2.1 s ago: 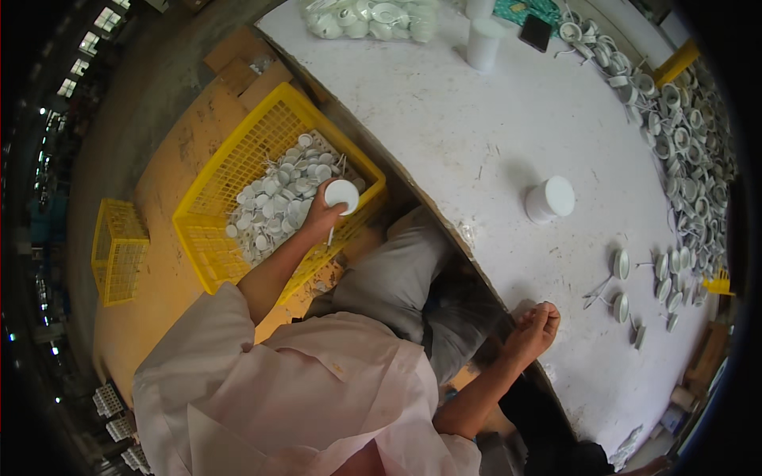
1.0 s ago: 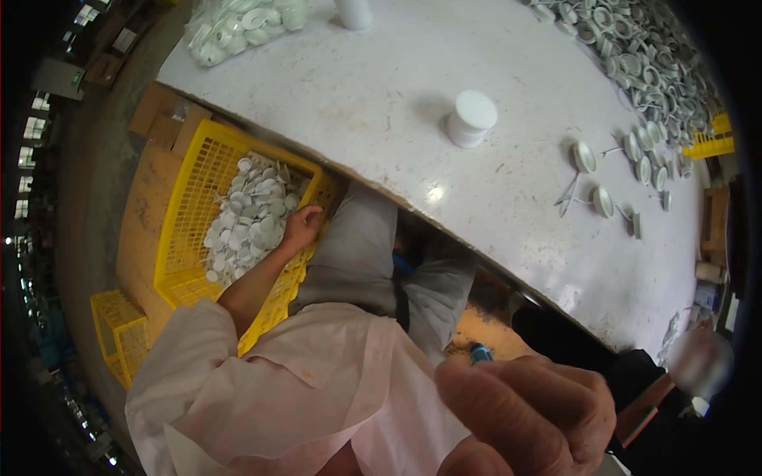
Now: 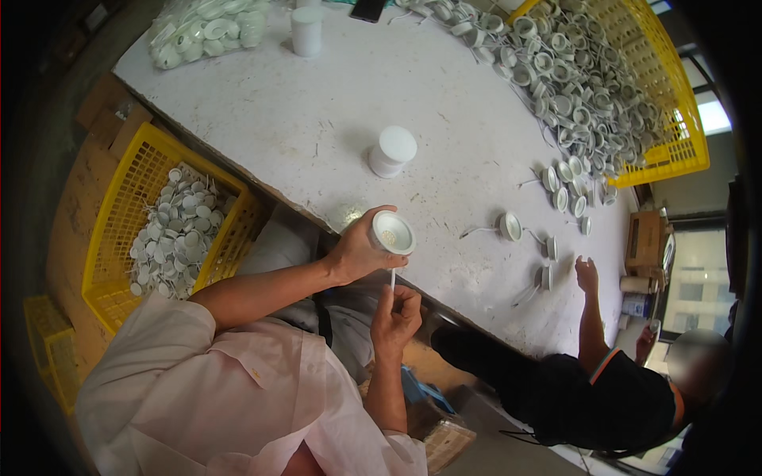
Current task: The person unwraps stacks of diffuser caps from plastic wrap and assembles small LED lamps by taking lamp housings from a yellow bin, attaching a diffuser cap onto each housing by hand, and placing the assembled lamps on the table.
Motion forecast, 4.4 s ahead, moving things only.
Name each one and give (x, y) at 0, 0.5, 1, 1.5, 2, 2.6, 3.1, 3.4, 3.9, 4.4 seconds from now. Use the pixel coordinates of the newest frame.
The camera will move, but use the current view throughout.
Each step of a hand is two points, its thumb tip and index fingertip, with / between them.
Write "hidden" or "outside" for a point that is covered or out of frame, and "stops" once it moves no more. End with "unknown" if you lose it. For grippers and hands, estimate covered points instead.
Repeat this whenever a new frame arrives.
white wired lamp housing: (392, 233) (321, 229) (341, 223) (362, 230) (363, 232) (243, 193) hidden hidden hidden hidden
white wired lamp housing: (511, 225) (511, 225) (511, 225) (511, 225) (511, 225) (511, 225) (506, 224) (364, 220) (310, 219) (314, 221)
white round diffuser cap: (398, 144) (399, 144) (417, 195) (373, 232) (364, 235) (244, 193) hidden hidden hidden hidden
white round diffuser cap: hidden hidden (399, 145) (399, 145) (399, 145) (399, 145) (399, 145) (399, 145) (404, 147) (423, 161)
left hand: (401, 259)/(394, 216) (336, 261)/(325, 207) (349, 255)/(343, 199) (368, 260)/(372, 204) (365, 237)/(373, 208) (238, 186)/(245, 173) (197, 208)/(192, 192) (347, 247)/(352, 195) (312, 247)/(317, 205) (318, 250)/(317, 204)
right hand: (388, 289)/(392, 292) (415, 148)/(418, 166) (433, 200)/(425, 205) (386, 234)/(382, 227) (373, 234)/(381, 230) (479, 235)/(494, 244) (488, 219)/(522, 229) (347, 243)/(401, 200) (415, 149)/(421, 169) (437, 167)/(427, 177)

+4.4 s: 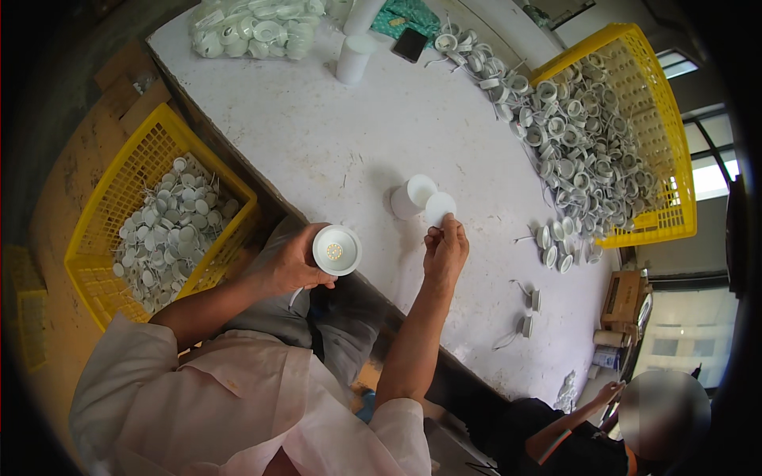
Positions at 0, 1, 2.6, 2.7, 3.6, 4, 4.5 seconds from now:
white wired lamp housing: (337, 250) (373, 246) (156, 205) hidden hidden hidden hidden
white wired lamp housing: (526, 326) (526, 326) (509, 323) (500, 328) (370, 251) (339, 240) (346, 244)
white round diffuser cap: (441, 209) (374, 246) (155, 205) hidden hidden hidden hidden
white round diffuser cap: (421, 190) (421, 190) (421, 190) (421, 190) (421, 190) (423, 192) (444, 215)
left hand: (335, 277)/(337, 232) (372, 257)/(376, 224) (167, 206)/(159, 196) (210, 218)/(208, 211) (375, 271)/(376, 219) (345, 268)/(343, 220) (348, 269)/(353, 223)
right hand: (451, 216)/(441, 224) (382, 251)/(385, 244) (496, 343)/(492, 348) (488, 349)/(481, 351) (364, 296)/(360, 297) (437, 192)/(437, 211) (456, 217)/(446, 227)

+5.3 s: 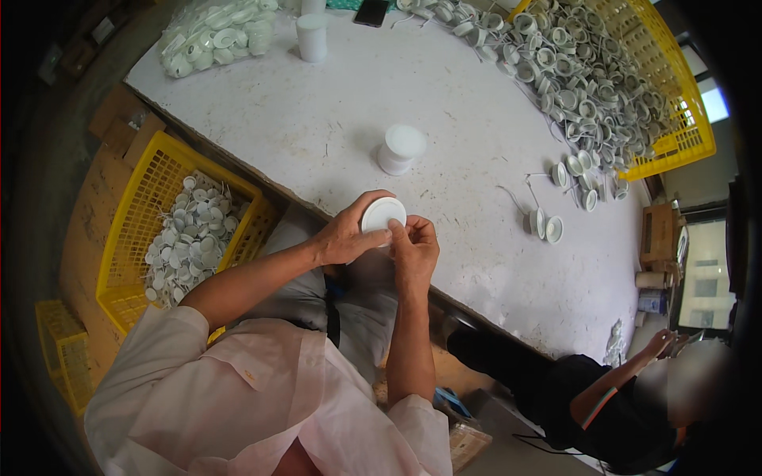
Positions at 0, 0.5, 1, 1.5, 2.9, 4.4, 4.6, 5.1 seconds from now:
white wired lamp housing: (383, 220) (380, 228) (224, 211) hidden hidden hidden hidden hidden
white wired lamp housing: (538, 224) (538, 224) (538, 224) (534, 225) (343, 209) (371, 219) (368, 221) (369, 233)
white round diffuser cap: (383, 220) (381, 228) (224, 211) hidden hidden hidden hidden hidden
white round diffuser cap: (405, 140) (405, 140) (405, 140) (405, 140) (429, 171) (371, 219) (368, 221) (369, 233)
left hand: (389, 236)/(391, 197) (379, 237)/(391, 206) (225, 221)/(221, 192) (174, 221)/(171, 213) (345, 236)/(343, 191) (369, 213)/(378, 196) (367, 214)/(377, 198) (369, 227)/(379, 211)
right hand: (393, 222)/(403, 222) (386, 225)/(400, 232) (533, 229)/(555, 244) (523, 221)/(548, 236) (445, 174)/(437, 181) (367, 248)/(376, 224) (386, 243)/(406, 223) (385, 232)/(394, 239)

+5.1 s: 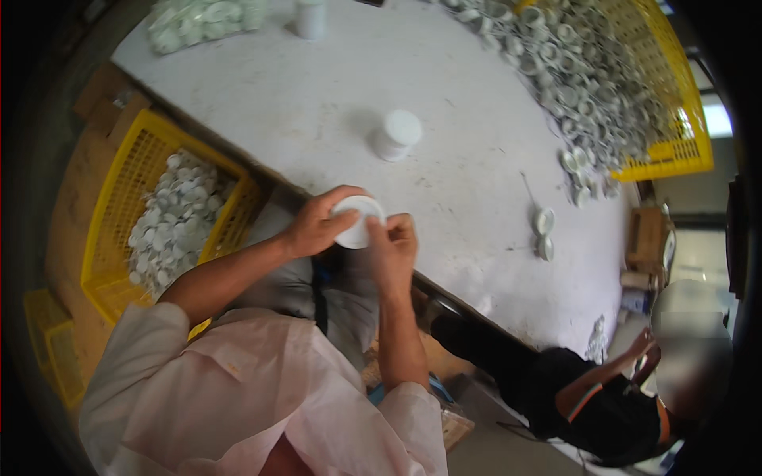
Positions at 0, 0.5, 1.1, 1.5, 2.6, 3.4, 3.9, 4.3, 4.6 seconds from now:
white wired lamp housing: (357, 221) (170, 207) hidden hidden hidden hidden hidden hidden hidden
white wired lamp housing: (545, 249) (543, 245) (495, 229) (325, 188) (308, 194) (343, 210) (343, 216) (353, 211) (218, 179)
white round diffuser cap: (357, 221) (169, 208) hidden hidden hidden hidden hidden hidden hidden
white round diffuser cap: (404, 127) (404, 127) (404, 127) (404, 127) (413, 159) (357, 202) (354, 206) (341, 205) (214, 179)
left hand: (356, 215)/(366, 198) (175, 206)/(165, 196) (259, 226)/(261, 202) (359, 221)/(354, 166) (343, 227)/(340, 179) (361, 207)/(365, 182) (353, 208)/(361, 180) (338, 216)/(347, 183) (220, 186)/(217, 165)
right hand: (373, 220)/(382, 227) (534, 239)/(553, 261) (471, 234)/(512, 235) (346, 220)/(398, 179) (428, 168)/(419, 172) (365, 236)/(366, 205) (356, 231)/(361, 211) (351, 242)/(359, 216) (516, 253)/(518, 263)

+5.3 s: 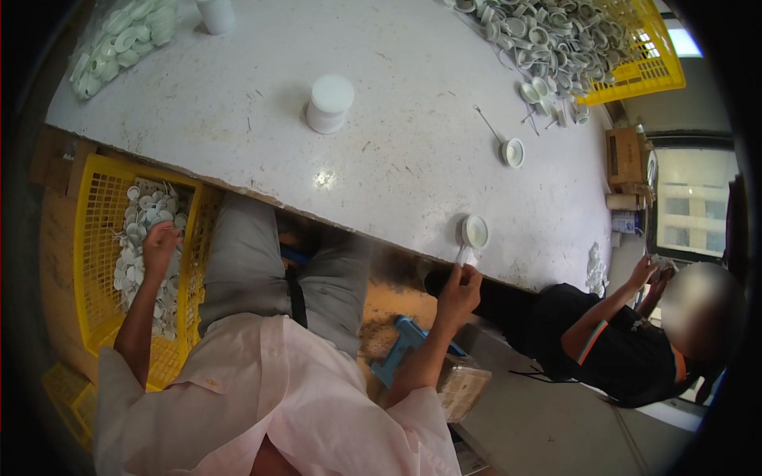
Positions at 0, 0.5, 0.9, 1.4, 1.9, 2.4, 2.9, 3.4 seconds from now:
white wired lamp housing: (475, 231) (343, 225) (208, 173) (222, 195) (262, 188) (289, 203) (294, 209) (178, 197)
white round diffuser cap: (332, 93) (332, 93) (332, 93) (342, 99) (362, 141) (303, 192) (304, 198) (179, 196)
left hand: (171, 231)/(170, 223) (358, 249)/(350, 188) (255, 191)/(227, 144) (267, 215)/(244, 166) (302, 210)/(285, 153) (313, 197)/(310, 158) (305, 197)/(310, 166) (185, 204)/(175, 174)
right hand: (459, 267)/(463, 274) (348, 267)/(349, 268) (352, 182)/(357, 175) (366, 93)/(366, 110) (378, 151)/(369, 149) (325, 221)/(316, 195) (321, 221)/(309, 203) (478, 179)/(518, 185)

